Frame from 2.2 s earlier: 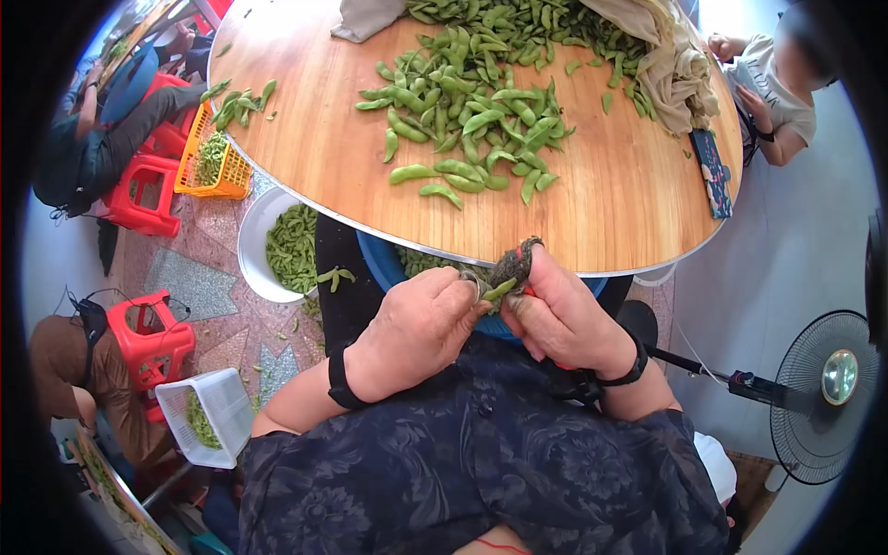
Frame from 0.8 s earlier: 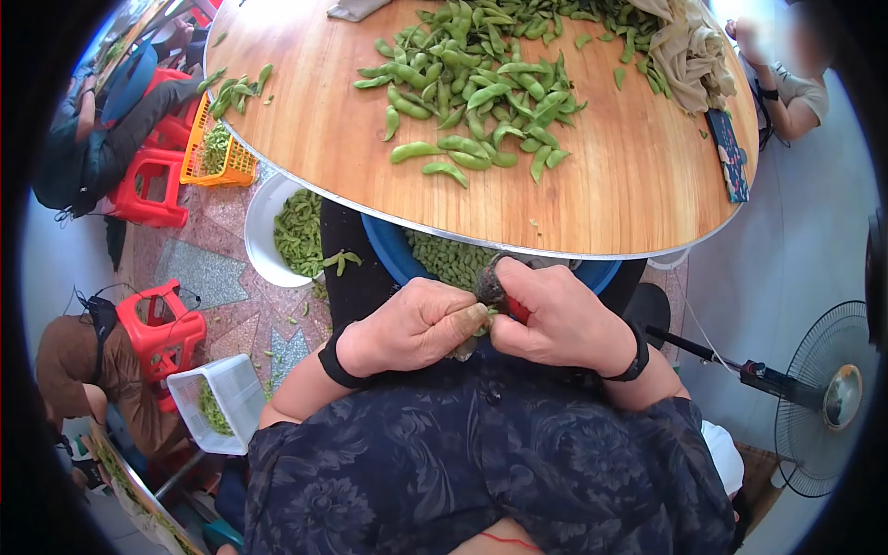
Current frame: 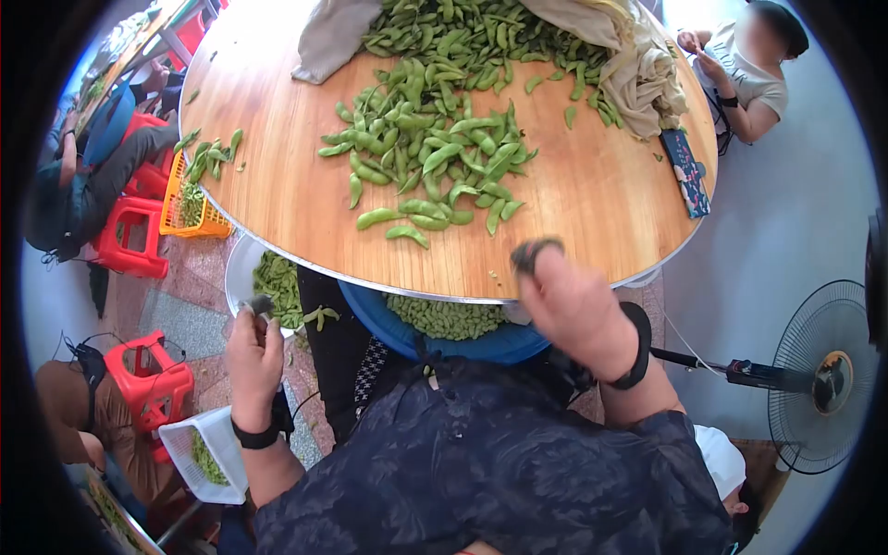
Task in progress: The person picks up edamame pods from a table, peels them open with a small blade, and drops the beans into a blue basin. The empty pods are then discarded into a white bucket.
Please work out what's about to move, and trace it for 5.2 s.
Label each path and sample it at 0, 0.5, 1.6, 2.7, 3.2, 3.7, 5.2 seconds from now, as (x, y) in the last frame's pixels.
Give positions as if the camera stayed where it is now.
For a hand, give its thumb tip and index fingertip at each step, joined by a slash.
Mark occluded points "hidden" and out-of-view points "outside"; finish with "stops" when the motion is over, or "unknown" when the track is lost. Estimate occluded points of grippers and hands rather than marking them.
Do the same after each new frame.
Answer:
small red-handled blade: (519, 293) (541, 252) (481, 337) hidden hidden (492, 338) (504, 334)
small green edamame pod: (511, 210) (504, 244) (459, 342) (462, 344) hidden hidden hidden
green edamame pod: (495, 216) (495, 216) (495, 216) (495, 216) (485, 201) (452, 298) (465, 333)
left hand: (276, 323)/(271, 322) (423, 343)/(442, 333) (454, 356)/(437, 357) (452, 356)/(432, 359) (277, 317)/(262, 311) (448, 311)/(473, 310) (454, 339)/(448, 337)
right hand: (526, 278)/(530, 267) (520, 250)/(526, 222) (472, 350)/(474, 330) (478, 344)/(483, 328) (491, 228)/(500, 198) (471, 328)/(471, 299) (481, 344)/(489, 322)

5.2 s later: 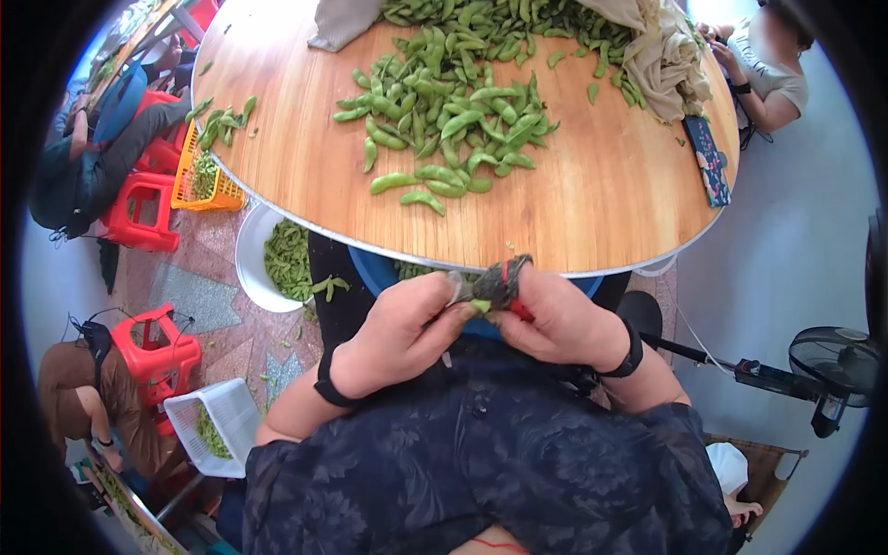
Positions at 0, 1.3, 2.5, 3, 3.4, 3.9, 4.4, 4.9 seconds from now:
small red-handled blade: (519, 308) (512, 290) (512, 324) (510, 355) (507, 319) hidden hidden hidden
green edamame pod: (479, 305) (476, 287) (480, 330) (472, 307) (462, 315) (453, 323) (452, 340) hidden
left hand: (467, 311)/(461, 308) (471, 312)/(470, 315) (470, 344)/(463, 347) (471, 329)/(447, 317) (459, 328)/(449, 341) (445, 340)/(421, 350) (447, 360)/(431, 357) (281, 295)/(285, 286)
right hand: (495, 318)/(504, 295) (503, 309)/(494, 296) (489, 325)/(474, 328) (481, 304)/(471, 314) (475, 320)/(489, 297) (494, 324)/(505, 317) (468, 332)/(481, 327) (453, 222)/(449, 213)

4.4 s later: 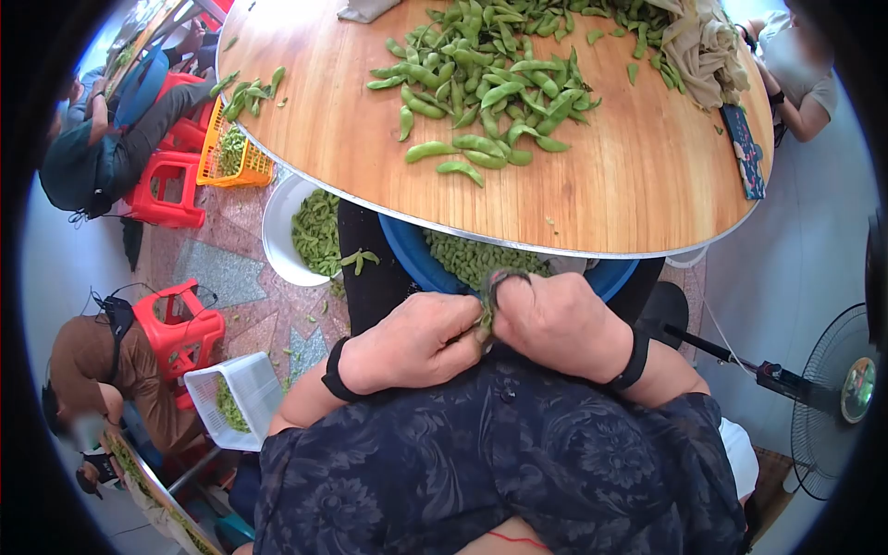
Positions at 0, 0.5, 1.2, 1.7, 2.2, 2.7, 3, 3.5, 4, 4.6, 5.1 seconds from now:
small red-handled blade: hidden hidden (534, 238) (541, 272) (533, 286) (541, 331) (542, 333) (542, 340) (538, 299) (557, 317) (555, 303)
curved green edamame pod: (461, 169) (452, 167) (482, 245) (502, 267) (505, 290) (500, 283) (499, 280) (496, 274) (498, 292) (514, 291) (511, 278)
left hand: (480, 338)/(464, 334) (308, 266)/(313, 257) (468, 247)/(508, 249) (493, 285)/(501, 280) (492, 307)/(481, 302) (494, 301)/(476, 288) (495, 294)/(475, 294) (489, 285)/(493, 294) (483, 294)/(486, 301) (511, 307)/(494, 293) (507, 290)/(499, 300)
right hand: (503, 310)/(517, 305) (494, 193)/(490, 183) (493, 248)/(477, 202) (533, 277)/(528, 265) (524, 291)/(519, 283) (508, 278)/(499, 282) (508, 282)/(503, 286) (516, 281)/(504, 278) (514, 293)/(528, 274) (528, 286)/(526, 285) (528, 293)/(522, 287)

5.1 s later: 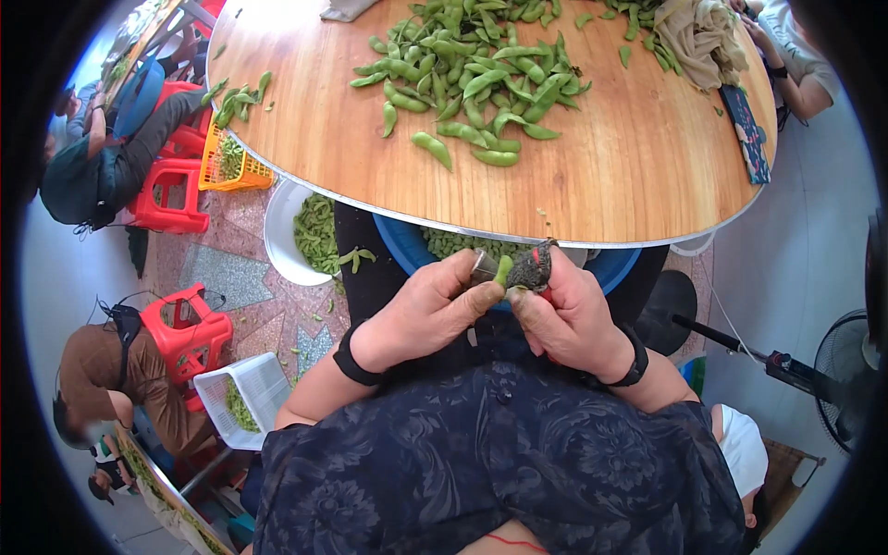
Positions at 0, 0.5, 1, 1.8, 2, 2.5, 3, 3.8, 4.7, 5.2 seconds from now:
small red-handled blade: (547, 297) hidden hidden hidden hidden (483, 241) (575, 184) hidden (564, 336) (537, 312)
curved green edamame pod: (502, 272) (493, 294) (493, 267) (395, 267) hidden hidden hidden hidden hidden hidden
long green edamame pod: (433, 148) (433, 148) (433, 148) (433, 148) (433, 148) (452, 222) (338, 232) hidden hidden hidden
short green edamame pod: (508, 146) (508, 146) (508, 146) (508, 146) (508, 146) (508, 146) (508, 146) (519, 261) (512, 286) (504, 273)
left hand: (496, 285)/(491, 295) (481, 296)/(505, 291) (475, 269)/(485, 275) (384, 287)/(387, 270) (271, 265)/(254, 245) (436, 254)/(467, 221) (343, 238)/(342, 220) (506, 269)/(521, 302) (492, 286)/(510, 307) (509, 290)/(481, 277)
right hand: (518, 288)/(513, 281) (507, 329)/(500, 311) (524, 301)/(535, 267) (529, 281)/(534, 272) (484, 197)/(477, 181) (454, 239)/(443, 197) (551, 178)/(550, 147) (531, 290)/(528, 275) (528, 293)/(507, 287) (518, 271)/(516, 273)

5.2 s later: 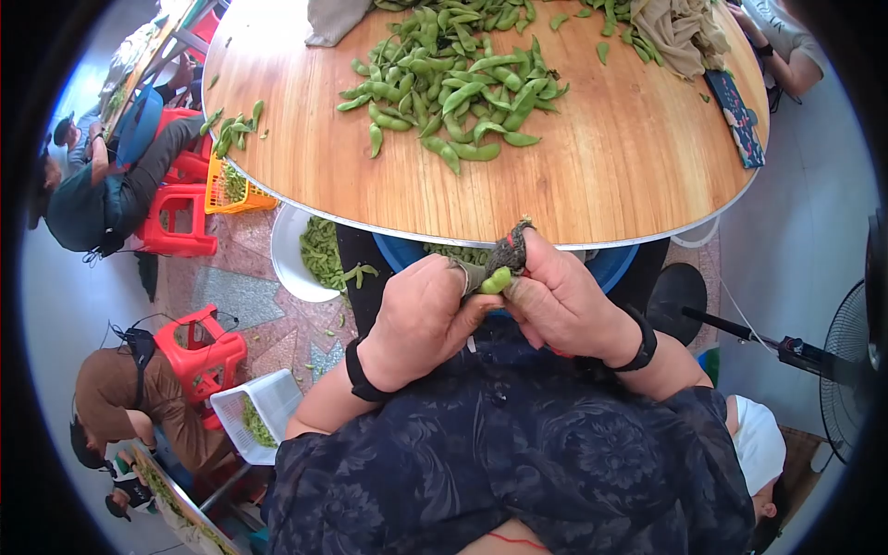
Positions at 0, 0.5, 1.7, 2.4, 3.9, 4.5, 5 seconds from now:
small red-handled blade: (524, 316) (524, 302) hidden (534, 308) (513, 289) (547, 334) (507, 324)
short green edamame pod: (495, 280) (482, 294) hidden hidden hidden hidden hidden
plump green edamame pod: (476, 151) (476, 151) hidden (475, 270) (488, 293) (490, 294) (486, 327)
left hand: (497, 297)/(470, 286) (470, 293)/(466, 317) (344, 283)/(345, 273) (471, 291)/(479, 288) (487, 318)/(458, 319) (479, 311)/(484, 336) (476, 347)/(468, 354)
right hand: (503, 277)/(503, 279) (502, 299)/(520, 284) (494, 156)/(475, 138) (505, 288)/(500, 282) (503, 301)/(502, 287) (504, 298)/(485, 297) (499, 318)/(492, 302)

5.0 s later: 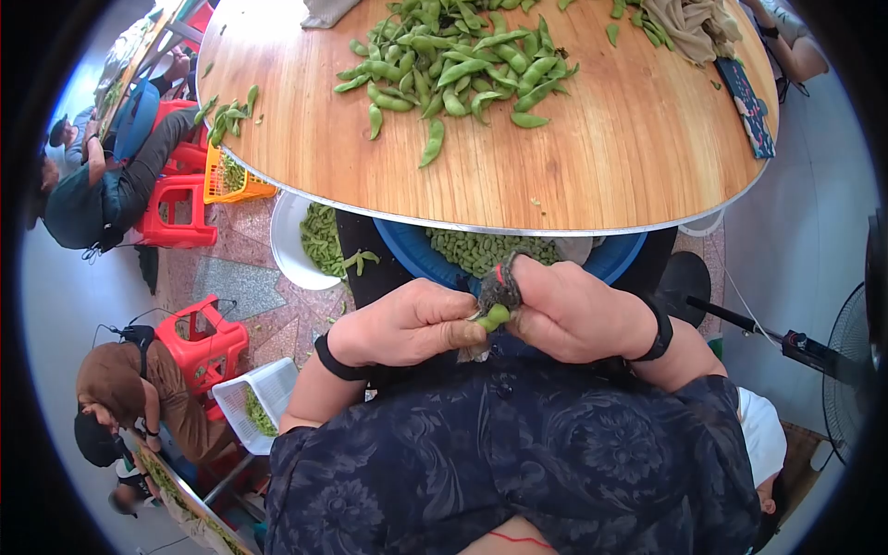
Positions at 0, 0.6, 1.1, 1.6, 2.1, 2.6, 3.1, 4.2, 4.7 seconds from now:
small red-handled blade: (515, 315) (545, 319) (570, 322) (558, 288) (561, 291) (579, 333) hidden (552, 266) hidden
plump green edamame pod: (493, 318) (482, 298) (513, 289) (512, 283) (524, 296) (528, 282) (521, 276) (514, 256) (438, 281)
left hand: (482, 339)/(473, 345) (507, 339)/(458, 308) (488, 311)/(480, 326) (500, 288)/(509, 298) (510, 285)/(495, 314) (524, 306)/(491, 292) (508, 286)/(525, 260) (493, 278)/(503, 272) (409, 283)/(405, 295)
right hand: (507, 309)/(499, 291) (496, 298)/(512, 282) (525, 279)/(509, 292) (539, 282)/(545, 267) (530, 309)/(540, 284) (531, 288)/(526, 297) (553, 281)/(551, 265) (522, 264)/(522, 233) (508, 285)/(512, 245)

